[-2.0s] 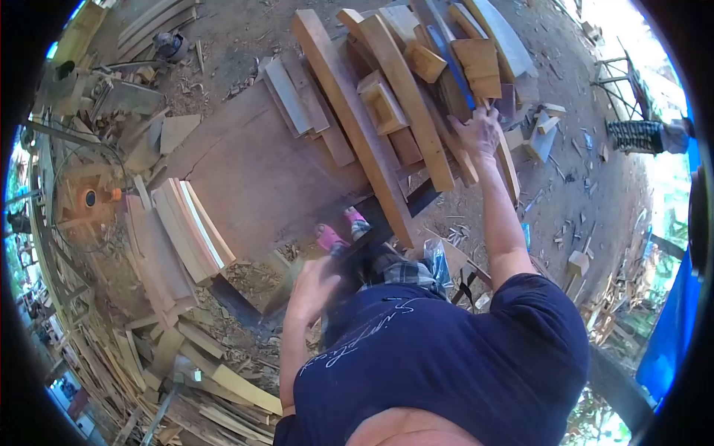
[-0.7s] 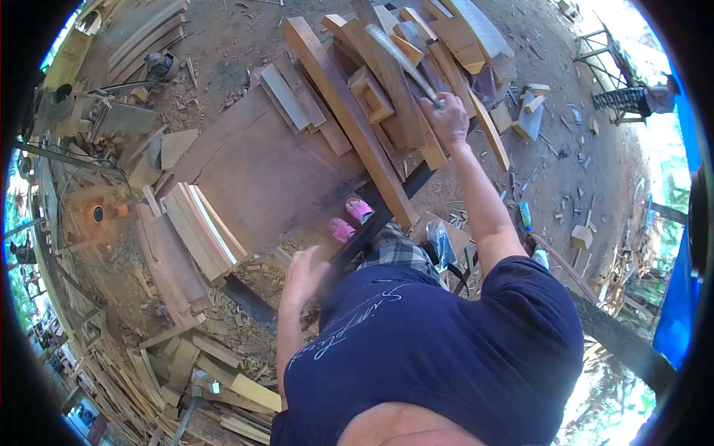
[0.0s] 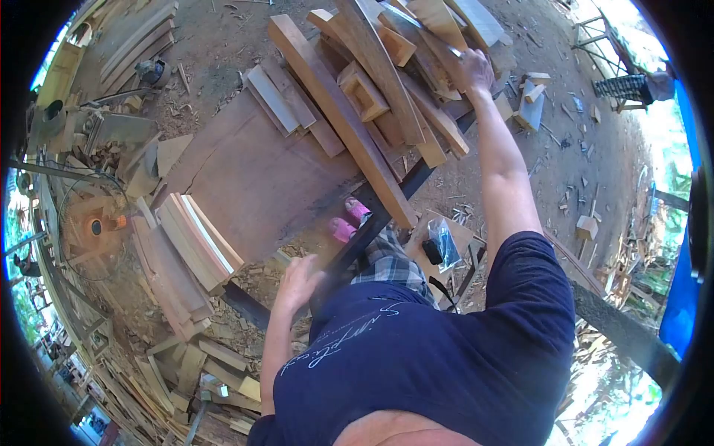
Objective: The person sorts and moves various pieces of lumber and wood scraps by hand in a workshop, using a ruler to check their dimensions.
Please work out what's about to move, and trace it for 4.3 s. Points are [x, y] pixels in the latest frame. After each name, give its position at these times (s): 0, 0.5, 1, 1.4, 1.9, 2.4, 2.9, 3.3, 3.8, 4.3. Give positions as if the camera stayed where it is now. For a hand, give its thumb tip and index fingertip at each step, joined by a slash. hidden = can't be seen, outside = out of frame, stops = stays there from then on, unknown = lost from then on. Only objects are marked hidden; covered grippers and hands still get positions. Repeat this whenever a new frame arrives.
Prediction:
steel ruler: [422, 29] [481, 66] [484, 83] [475, 72] [482, 97] [387, 178] [338, 255] [269, 210] [272, 224] [252, 183]
curved tan wooden slat: [446, 61] [460, 77] [474, 83] [464, 64] [445, 67] [317, 139] [274, 269] [240, 245] [220, 186] [229, 211]
left hand: [321, 276]/[313, 257] [325, 276]/[316, 258] [331, 260]/[322, 241] [338, 271]/[329, 252] [340, 261]/[331, 242] [330, 218]/[311, 192] [266, 287]/[252, 256] [238, 275]/[216, 259] [248, 218]/[227, 217] [254, 227]/[232, 226]
right hand: [458, 58]/[464, 55] [487, 103]/[495, 105] [491, 120]/[496, 120] [489, 119]/[497, 122] [495, 159]/[502, 155] [440, 214]/[448, 189] [399, 232]/[382, 205] [333, 230]/[333, 197] [325, 251]/[326, 230] [297, 204]/[296, 195]

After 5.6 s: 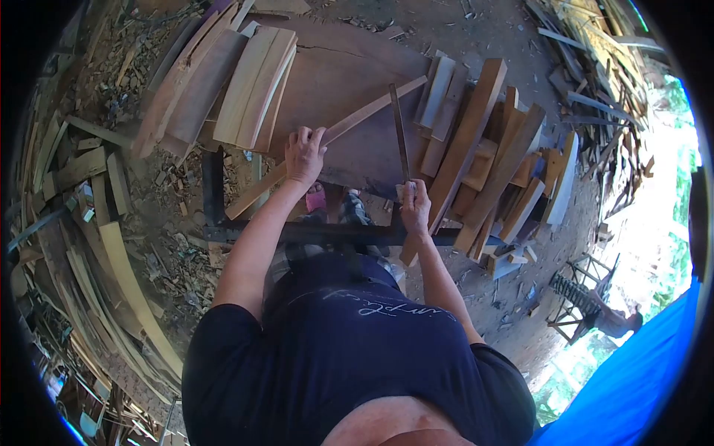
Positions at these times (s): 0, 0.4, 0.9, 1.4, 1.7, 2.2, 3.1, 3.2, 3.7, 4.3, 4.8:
steel ruler: [399, 132] [399, 139] [406, 150] [396, 152] [422, 136] [502, 181] [537, 198] [532, 189] [466, 170] [466, 167] hidden
curved tan wooden slat: [329, 136] [327, 137] [317, 134] [351, 112] [387, 118] [495, 163] [509, 181] [513, 172] stops
left hand: [324, 150]/[323, 129] [325, 149]/[318, 136] [319, 149]/[309, 124] [329, 152]/[318, 121] [405, 128]/[394, 108] [443, 162]/[440, 149] [256, 268]/[257, 273] [256, 267]/[257, 272] [251, 258]/[253, 263] [249, 256]/[251, 261] [254, 253]/[257, 258]
right hand: [409, 184]/[407, 186] [407, 191]/[406, 192] [411, 202]/[410, 203] [394, 194]/[400, 192] [380, 187]/[392, 182] [467, 216]/[485, 221] [506, 215]/[515, 225] [488, 216]/[498, 224] [446, 207]/[450, 212] [448, 211]/[452, 202] [440, 215]/[443, 211]

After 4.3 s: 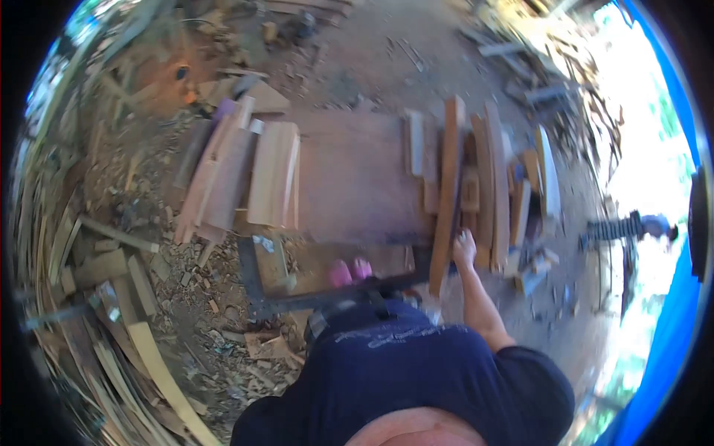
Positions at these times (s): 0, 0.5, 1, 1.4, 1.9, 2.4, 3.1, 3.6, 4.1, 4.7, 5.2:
steel ruler: [460, 195] hidden hidden hidden [386, 198] [385, 204] [362, 196] [340, 196] [300, 180] [425, 182] [445, 181]
thin pale curved wooden slat: hidden hidden [453, 204] [444, 174] [370, 189] [372, 194] [351, 186] [327, 180] [256, 170] [245, 214] [254, 227]
left hand: [295, 328]/[298, 333] [299, 324]/[303, 328] [304, 323]/[307, 327] [309, 329]/[312, 332] [313, 338]/[317, 342] [323, 355]/[326, 358] [289, 335]/[292, 338] [234, 316]/[234, 314] [226, 233]/[231, 220] [261, 213]/[267, 207] [273, 234]/[275, 226]
right hand: [458, 237]/[459, 228] [453, 242]/[455, 239] [457, 245]/[461, 243] [444, 236]/[448, 224] [399, 248]/[399, 238] [397, 251]/[397, 242] [374, 251]/[375, 241] [346, 247]/[347, 239] [308, 260]/[308, 246] [431, 228]/[443, 218] [433, 226]/[458, 218]

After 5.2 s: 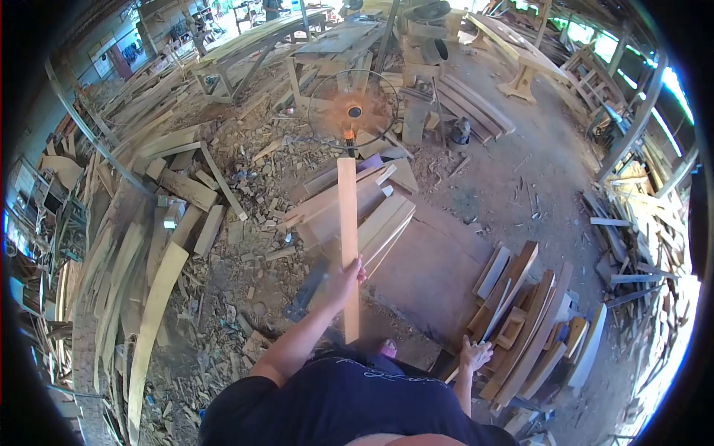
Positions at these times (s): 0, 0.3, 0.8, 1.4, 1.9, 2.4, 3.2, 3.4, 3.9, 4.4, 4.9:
steel ruler: [498, 309] [494, 314] [521, 320] [546, 330] [565, 325] [466, 295] [479, 307] [465, 310] [467, 321] [469, 323] [462, 311]
thin pale curved wooden slat: [349, 248] [354, 251] [360, 255] [385, 265] [371, 265] [385, 283] [393, 278] [396, 281] [410, 287] [425, 280] [403, 280]
long thick brown wooden beam: [502, 303] [495, 315] [513, 319] [546, 335] [546, 332] [542, 340] stops
left hand: [358, 260]/[362, 258] [364, 264]/[365, 264] [368, 267]/[370, 264] [382, 271]/[387, 276] [363, 270]/[368, 276] [387, 289]/[378, 283] [409, 290]/[406, 271] [410, 292]/[410, 274] [413, 288]/[410, 285] [425, 282]/[422, 273] [406, 289]/[415, 271]
right hand: [468, 340]/[490, 344] [468, 335]/[488, 337] [486, 350]/[506, 350] [527, 364]/[548, 361] [542, 360]/[549, 354] [463, 334]/[456, 334] [459, 345]/[461, 350] [452, 349]/[456, 351] [451, 355]/[456, 359] [452, 356]/[456, 360] [455, 344]/[452, 350]

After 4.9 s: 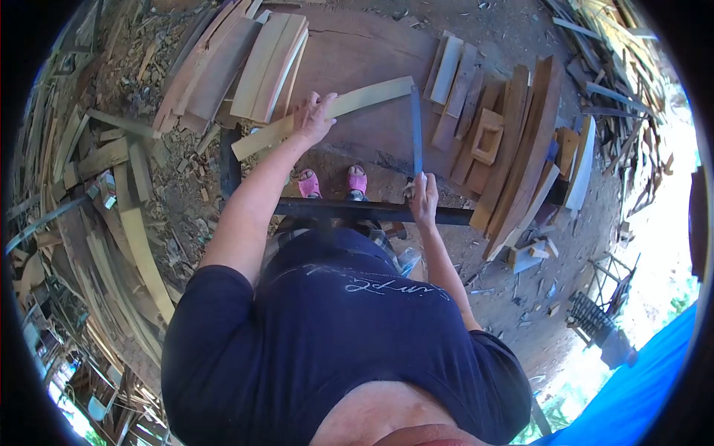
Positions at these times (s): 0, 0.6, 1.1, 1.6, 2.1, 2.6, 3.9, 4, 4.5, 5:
steel ruler: [416, 128] [387, 118] [376, 118] [345, 113] [344, 108] [390, 117] [561, 188] [570, 181] [582, 176] [545, 221]
thin pale curved wooden slat: [324, 111] [322, 116] [324, 110] [321, 111] [328, 107] [333, 106] [547, 179] [553, 180] [538, 183] [538, 183]
left hand: [332, 121]/[334, 95] [328, 124]/[325, 100] [332, 117]/[331, 93] [329, 109]/[328, 101] [329, 103]/[328, 97] [333, 116]/[331, 95] [417, 157]/[416, 152] [398, 160]/[398, 154] [407, 153]/[409, 146] [470, 98]/[480, 93]
right hand: [420, 176]/[418, 182] [403, 165]/[402, 175] [387, 170]/[393, 168] [368, 161]/[374, 158] [366, 158]/[370, 148] [390, 173]/[400, 175] [551, 198]/[557, 201] [557, 197]/[561, 201] [555, 205]/[561, 209] [505, 247]/[510, 249]

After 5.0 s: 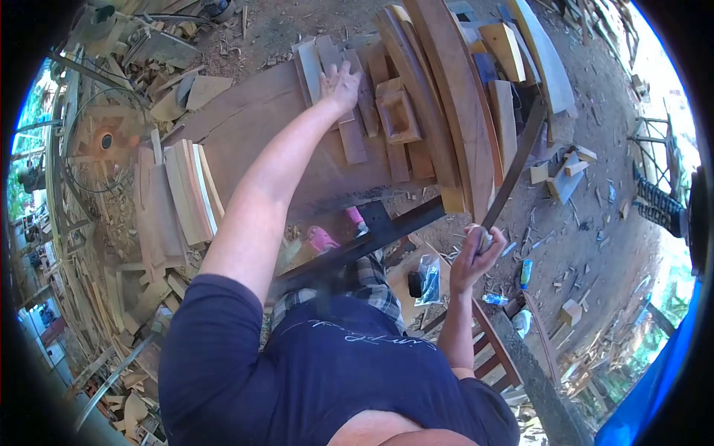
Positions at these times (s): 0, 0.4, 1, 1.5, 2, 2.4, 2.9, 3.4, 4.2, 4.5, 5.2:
steel ruler: [515, 165] [464, 154] [355, 97] [214, 218] [204, 314] [222, 216] [268, 133] [251, 150] stops
left hand: [350, 90]/[358, 75] [359, 71]/[361, 59] [339, 133]/[327, 109] [213, 272]/[226, 254] [218, 344]/[215, 336] [239, 352]/[239, 344] [250, 334]/[251, 328] [270, 352]/[273, 350] [260, 391]/[263, 392] [248, 388]/[251, 388] [188, 330]/[192, 330]
right hand: [477, 232]/[487, 229] [450, 229]/[460, 224] [368, 178]/[376, 167] [238, 265]/[247, 268] [218, 346]/[222, 341] [236, 263]/[243, 260] [285, 179]/[294, 164] [189, 294]/[189, 288] outside outside [153, 355]/[153, 353]

